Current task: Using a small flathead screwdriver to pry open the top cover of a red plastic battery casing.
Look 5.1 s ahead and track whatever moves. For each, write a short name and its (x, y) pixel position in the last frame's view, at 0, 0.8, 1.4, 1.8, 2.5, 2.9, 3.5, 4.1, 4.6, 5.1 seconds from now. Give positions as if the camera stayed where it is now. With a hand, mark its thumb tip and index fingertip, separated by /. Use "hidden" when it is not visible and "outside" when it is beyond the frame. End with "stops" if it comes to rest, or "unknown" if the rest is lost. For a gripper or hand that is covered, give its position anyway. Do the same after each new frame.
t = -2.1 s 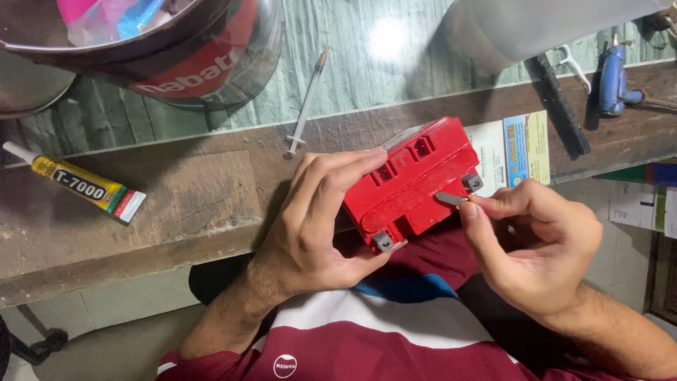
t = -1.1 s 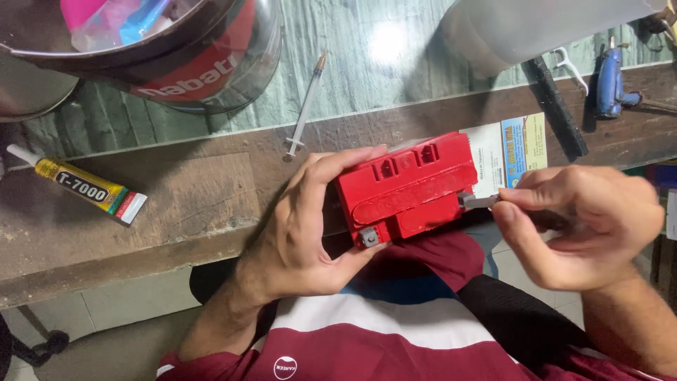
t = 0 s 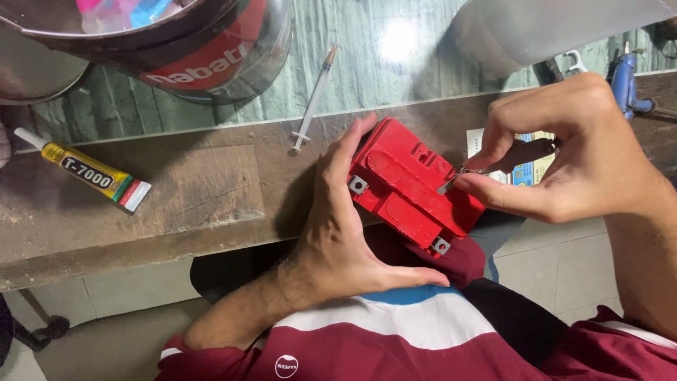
small metal blade tool: (497, 162) (491, 169) (486, 167) (490, 168) (479, 146) (454, 139) (456, 137) (447, 125) (443, 128) (457, 123)
left hand: (449, 283)/(355, 127) (437, 247)/(369, 122) (436, 248)/(373, 124) (433, 246)/(373, 127) (434, 247)/(372, 124) (427, 249)/(372, 123) (428, 244)/(371, 122) (428, 252)/(371, 123) (426, 244)/(370, 123) (431, 247)/(371, 124)
right hand: (453, 177)/(494, 177) (439, 198)/(483, 200) (442, 199)/(489, 191) (440, 195)/(499, 193) (423, 167)/(486, 175) (414, 161)/(462, 172) (419, 160)/(470, 157) (403, 152)/(450, 160) (403, 149)/(466, 139) (411, 143)/(443, 137)

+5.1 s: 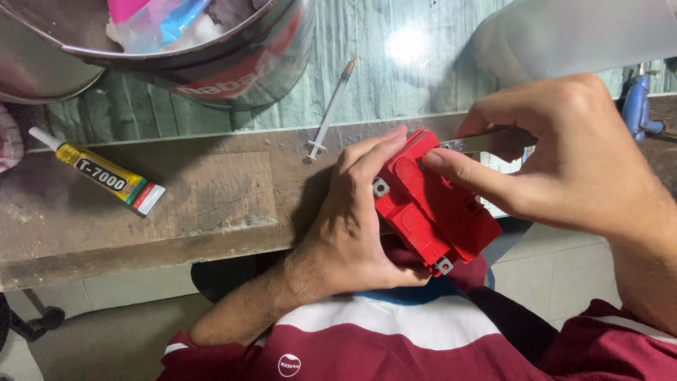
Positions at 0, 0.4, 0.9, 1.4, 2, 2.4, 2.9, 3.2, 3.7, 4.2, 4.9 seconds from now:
small metal blade tool: (481, 142) (482, 129) (469, 120) (510, 141) (550, 215) (548, 210) (551, 216) (558, 223) (495, 209) (500, 214) (549, 215)
left hand: (447, 262)/(398, 140) (446, 264)/(397, 140) (440, 269)/(392, 139) (444, 262)/(396, 137) (454, 236)/(388, 159) (452, 230)/(379, 178) (452, 226)/(376, 173) (451, 233)/(395, 181) (453, 227)/(389, 181) (453, 232)/(393, 183) (450, 225)/(380, 186)
right hand: (434, 160)/(465, 155) (433, 136)/(467, 148) (415, 139)/(464, 142) (458, 163)/(494, 176) (507, 214)/(541, 244) (500, 208)/(539, 242) (507, 209)/(556, 251) (517, 206)/(543, 239) (501, 203)/(561, 226) (507, 208)/(555, 247) (506, 208)/(557, 250)

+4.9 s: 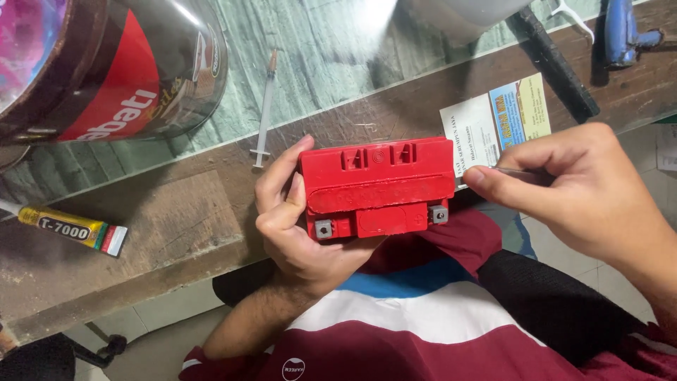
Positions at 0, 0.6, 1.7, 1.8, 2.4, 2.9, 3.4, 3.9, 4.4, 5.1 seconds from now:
small metal blade tool: (516, 175) (466, 172) (458, 185) (457, 184) (501, 165) (502, 170) (494, 186) (471, 196) (464, 194) (534, 138)
left hand: (402, 209)/(302, 188) (411, 209)/(298, 183) (384, 212)/(333, 146) (387, 214)/(333, 148) (388, 212)/(334, 149) (384, 210)/(332, 148) (379, 212)/(333, 149) (379, 212)/(332, 148) stops
right hand: (469, 176)/(531, 211) (476, 164)/(532, 209) (463, 175)/(511, 212) (462, 174)/(509, 211) (462, 175)/(521, 207) (466, 179)/(517, 213) (469, 189)/(496, 207) (480, 188)/(497, 180) (462, 212)/(490, 212) (525, 148)/(540, 138)

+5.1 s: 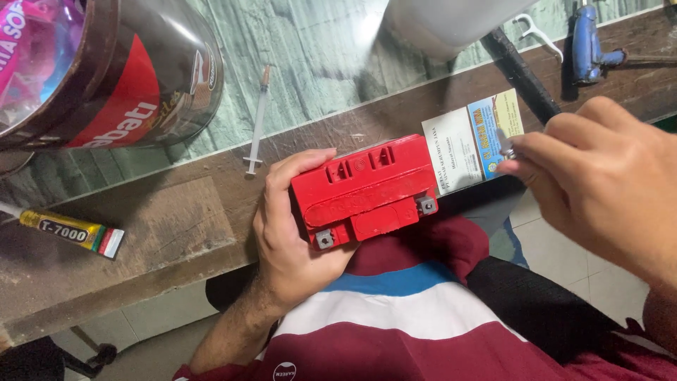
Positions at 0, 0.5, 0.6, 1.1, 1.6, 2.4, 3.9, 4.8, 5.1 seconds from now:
red plastic battery: (365, 190) (369, 172) (371, 170) (376, 173) (374, 171) (376, 173) stops
red battery cover strip: (369, 197) (372, 174) (374, 173) (378, 174) (376, 173) (378, 176) stops
small metal blade tool: (509, 151) (607, 7) outside outside hidden hidden (619, 6) stops
wooden-handled flathead screwdriver: hidden outside outside outside outside outside (584, 165) (561, 162) (550, 180)
left hand: (366, 216)/(317, 158) (391, 203)/(307, 118) (391, 203)/(308, 113) (385, 203)/(318, 114) (379, 199)/(319, 114) (387, 204)/(325, 116) (398, 214)/(333, 152) (386, 205)/(338, 146) (387, 204)/(339, 145)
right hand: (501, 160)/(515, 151) (598, 14)/outside (610, 10)/(614, 7) (594, 7)/outside (544, 39)/(561, 31) outside (597, 177)/(611, 158) (567, 174)/(559, 160) (552, 195)/(557, 175)

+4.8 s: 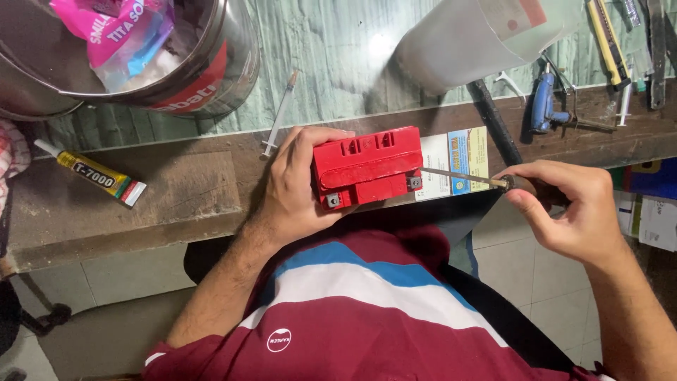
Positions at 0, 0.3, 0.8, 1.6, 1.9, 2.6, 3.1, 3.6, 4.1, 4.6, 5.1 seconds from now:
wooden-handled flathead screwdriver: (506, 183) (495, 195) (471, 205) (461, 214) (452, 217) (430, 246) (416, 247) (408, 245) (408, 246) (408, 246) (410, 239)
right hand: (506, 191)/(503, 181) (493, 204)/(500, 191) (468, 210)/(473, 202) (458, 226)/(468, 213) (454, 228)/(459, 219) (422, 260)/(440, 262) (414, 256)/(422, 265) (405, 250)/(404, 267) (400, 252)/(398, 263) (407, 247)/(405, 268) (414, 241)/(408, 265)

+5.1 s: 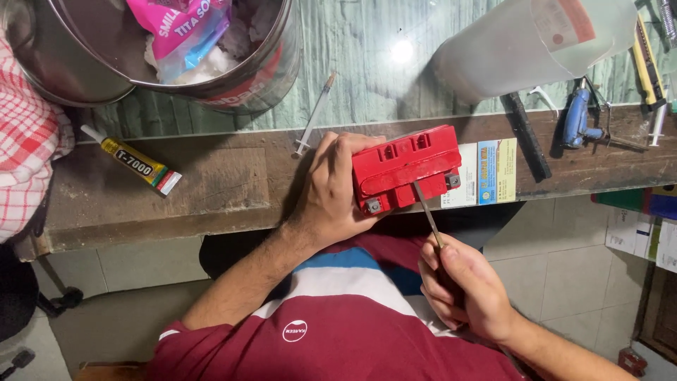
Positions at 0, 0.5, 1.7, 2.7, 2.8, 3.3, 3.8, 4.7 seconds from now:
red plastic battery: (407, 169) (408, 169) (405, 163) (406, 162) (404, 163) (407, 163) (408, 164) (430, 162)
red battery cover strip: (409, 173) (411, 172) (409, 167) (410, 172) (410, 168) (416, 167) (414, 164) (432, 162)
wooden-handled flathead screwdriver: (440, 246) (444, 243) (475, 254) (476, 217) (478, 220) (527, 192) (537, 160) (472, 135)
left hand: (401, 198)/(373, 141) (406, 197)/(375, 142) (400, 192)/(368, 140) (398, 189)/(368, 145) (401, 192)/(370, 140) (410, 197)/(373, 138) (408, 211)/(386, 128) (408, 147)/(406, 157)
right hand: (445, 247)/(435, 271) (440, 245)/(439, 269) (468, 259)/(467, 270) (466, 219)/(460, 220) (470, 223)/(466, 231) (514, 197)/(515, 193) (519, 172)/(534, 153) (477, 144)/(470, 117)

